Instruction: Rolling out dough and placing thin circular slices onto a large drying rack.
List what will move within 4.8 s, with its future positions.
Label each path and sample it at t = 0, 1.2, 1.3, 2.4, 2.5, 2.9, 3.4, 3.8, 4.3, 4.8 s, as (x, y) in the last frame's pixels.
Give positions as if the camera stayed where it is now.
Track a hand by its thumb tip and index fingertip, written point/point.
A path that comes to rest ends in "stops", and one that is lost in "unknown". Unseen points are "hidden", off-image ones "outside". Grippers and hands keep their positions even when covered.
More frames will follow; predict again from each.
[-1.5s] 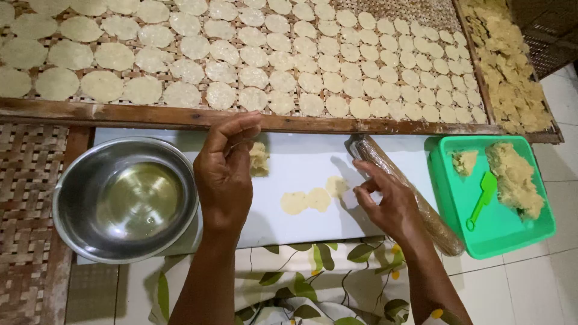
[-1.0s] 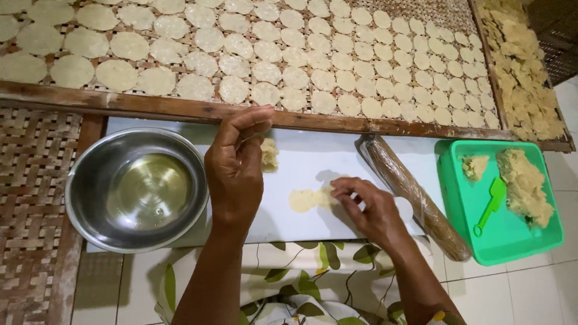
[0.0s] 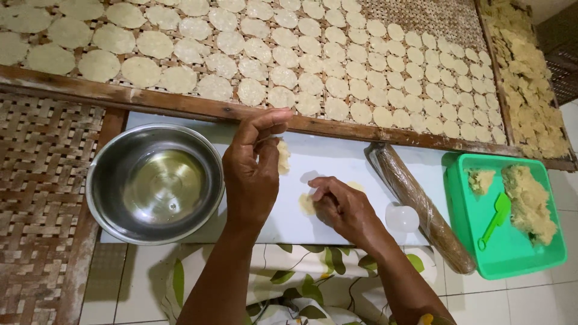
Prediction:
thin round dough slice: (308, 203) (338, 184) (336, 184) outside outside outside outside outside stops
thin round dough slice: (337, 203) (337, 203) (337, 203) (337, 203) (337, 203) (337, 203) (337, 203) (337, 203) (337, 203) (326, 193)
left hand: (273, 139)/(288, 115) (277, 140)/(291, 117) (278, 141)/(294, 116) (261, 169)/(265, 161) (259, 166)/(267, 160) (261, 172)/(267, 164) (261, 168)/(268, 158) (264, 149)/(276, 132) (279, 139)/(296, 112) (281, 137)/(296, 113)
right hand: (323, 205)/(316, 198) (351, 182)/(344, 157) (353, 178)/(346, 154) outside outside outside outside outside (384, 79)/(387, 78) (338, 215)/(335, 197)

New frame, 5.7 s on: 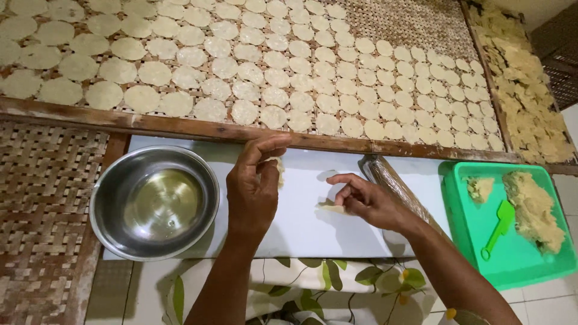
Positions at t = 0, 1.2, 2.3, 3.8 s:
thin round dough slice: (332, 208) (373, 19) (354, 8) (354, 8)
left hand: (276, 162)/(288, 139) (251, 193)/(265, 179) (269, 163)/(282, 144) (269, 163)/(285, 142)
right hand: (352, 205)/(334, 182) (378, 19)/(369, 8) (397, 13)/outside (360, 201)/(356, 182)

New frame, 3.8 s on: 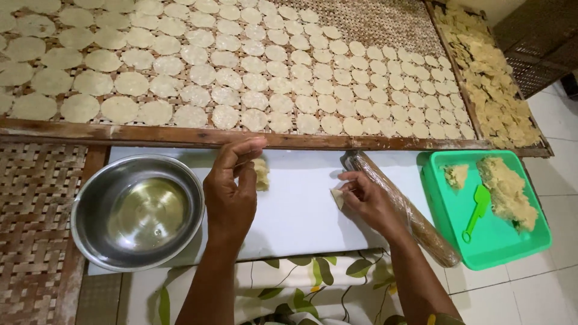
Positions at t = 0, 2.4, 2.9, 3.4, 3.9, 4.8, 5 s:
thin round dough slice: (339, 197) (351, 11) (344, 17) stops
lump of yellow dough: (260, 173) (260, 173) (260, 173) (260, 180) (321, 200) (326, 202) (326, 202)
left hand: (249, 165)/(263, 143) (241, 216)/(240, 206) (222, 169)/(204, 142) (249, 167)/(246, 140) (269, 162)/(268, 134) (289, 158)/(291, 132) (289, 157)/(293, 132)
right hand: (346, 197)/(341, 178) (347, 15)/outside (330, 32)/(320, 32) (264, 190)/(254, 179) (320, 209)/(319, 187) (457, 175)/(467, 171) (456, 174)/(455, 179)

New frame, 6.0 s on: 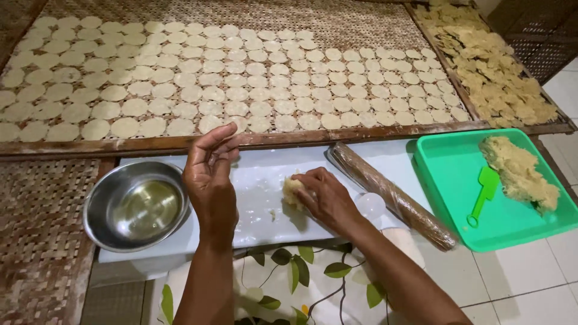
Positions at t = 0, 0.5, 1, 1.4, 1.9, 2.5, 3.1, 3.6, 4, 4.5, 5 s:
plastic-wrapped wooden rolling pin: (393, 195) (393, 195) (393, 195) (393, 195) (393, 195) (393, 195) (376, 186) (299, 194) (295, 182) (293, 179) (296, 194)
small translucent round cutter: (371, 206) (371, 206) (371, 206) (371, 202) (370, 198) (386, 156) (381, 158) stops
lump of yellow dough: (294, 196) (287, 187) (294, 183) (285, 194) stops
left hand: (230, 156)/(228, 128) (218, 156)/(218, 131) (216, 154)/(213, 131) (221, 152)/(218, 130) (221, 155)/(220, 130) (224, 154)/(223, 131) (232, 156)/(237, 135) (272, 158)/(269, 129) (268, 151)/(261, 123) (267, 150)/(258, 118) (276, 187)/(265, 160)
right hand: (297, 193)/(292, 180) (294, 190)/(288, 169) (291, 192)/(287, 186) (330, 170)/(314, 158) (367, 208)/(363, 189) (383, 163)/(386, 142) (380, 211)/(385, 179) (308, 211)/(290, 180) (291, 173)/(290, 162) (295, 154)/(297, 150) (302, 186)/(301, 162)

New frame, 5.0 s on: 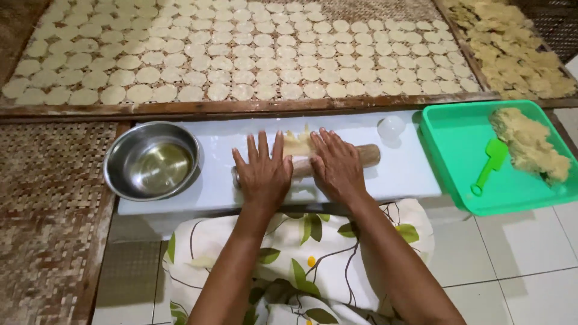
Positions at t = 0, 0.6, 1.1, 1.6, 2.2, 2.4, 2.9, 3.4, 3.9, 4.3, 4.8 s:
plastic-wrapped wooden rolling pin: (307, 166) (306, 154) (297, 145) (291, 136) (302, 165) (301, 165) (291, 133) (293, 150) (294, 158) (292, 145) (301, 178)
left hand: (289, 158)/(279, 131) (279, 176)/(277, 139) (284, 131)/(273, 101) (277, 126)/(268, 94) (281, 172)/(274, 145) (281, 177)/(276, 149) (276, 130)/(269, 98) (277, 154)/(270, 126) (280, 159)/(270, 131) (280, 146)/(273, 114) (289, 205)/(276, 178)
right hand: (314, 157)/(313, 135) (325, 172)/(315, 141) (306, 137)/(300, 118) (308, 128)/(304, 103) (318, 163)/(316, 137) (319, 173)/(320, 143) (310, 127)/(309, 103) (317, 147)/(309, 123) (319, 154)/(315, 130) (312, 142)/(311, 117) (317, 190)/(316, 153)

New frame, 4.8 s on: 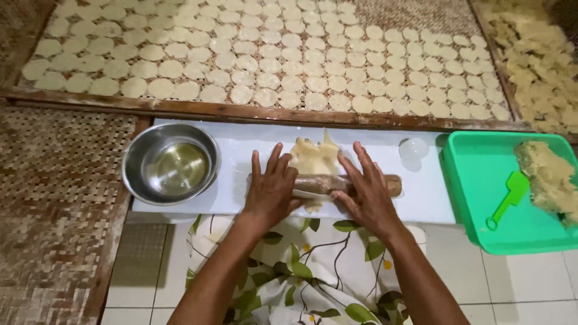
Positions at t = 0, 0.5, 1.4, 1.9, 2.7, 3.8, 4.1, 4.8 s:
plastic-wrapped wooden rolling pin: (324, 186) (327, 141) (318, 202) (320, 177) (318, 156) (318, 175) (319, 177) (316, 170)
left hand: (302, 202)/(292, 173) (292, 172)/(274, 147) (297, 219)/(287, 188) (301, 168)/(291, 137) (296, 126)/(292, 93) (300, 164)/(290, 135) (300, 165)/(292, 137) (302, 185)/(304, 157)
right hand: (333, 192)/(339, 155) (314, 205)/(313, 196) (345, 191)/(340, 169) (346, 161)/(339, 139) (339, 123)/(341, 97) (349, 160)/(341, 138) (350, 165)/(347, 140) (338, 187)/(345, 160)

